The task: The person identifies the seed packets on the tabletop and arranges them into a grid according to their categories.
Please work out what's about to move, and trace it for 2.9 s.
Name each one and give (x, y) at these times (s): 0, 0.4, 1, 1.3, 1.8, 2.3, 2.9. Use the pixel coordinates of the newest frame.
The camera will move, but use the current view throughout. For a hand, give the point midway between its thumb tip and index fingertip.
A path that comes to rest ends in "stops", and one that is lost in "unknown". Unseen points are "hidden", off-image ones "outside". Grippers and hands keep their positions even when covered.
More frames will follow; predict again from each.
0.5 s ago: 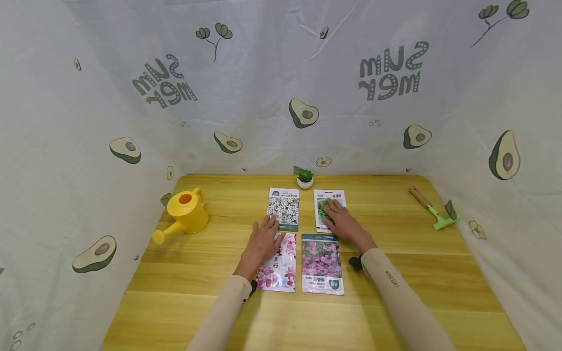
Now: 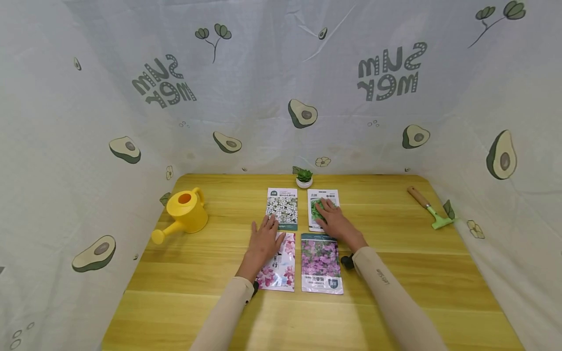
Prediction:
left hand: (291, 228) (292, 229) (291, 229) (293, 231) (301, 259) (302, 262) unknown
right hand: (327, 212) (325, 212) (324, 211) (326, 211) (320, 254) (322, 262) unknown

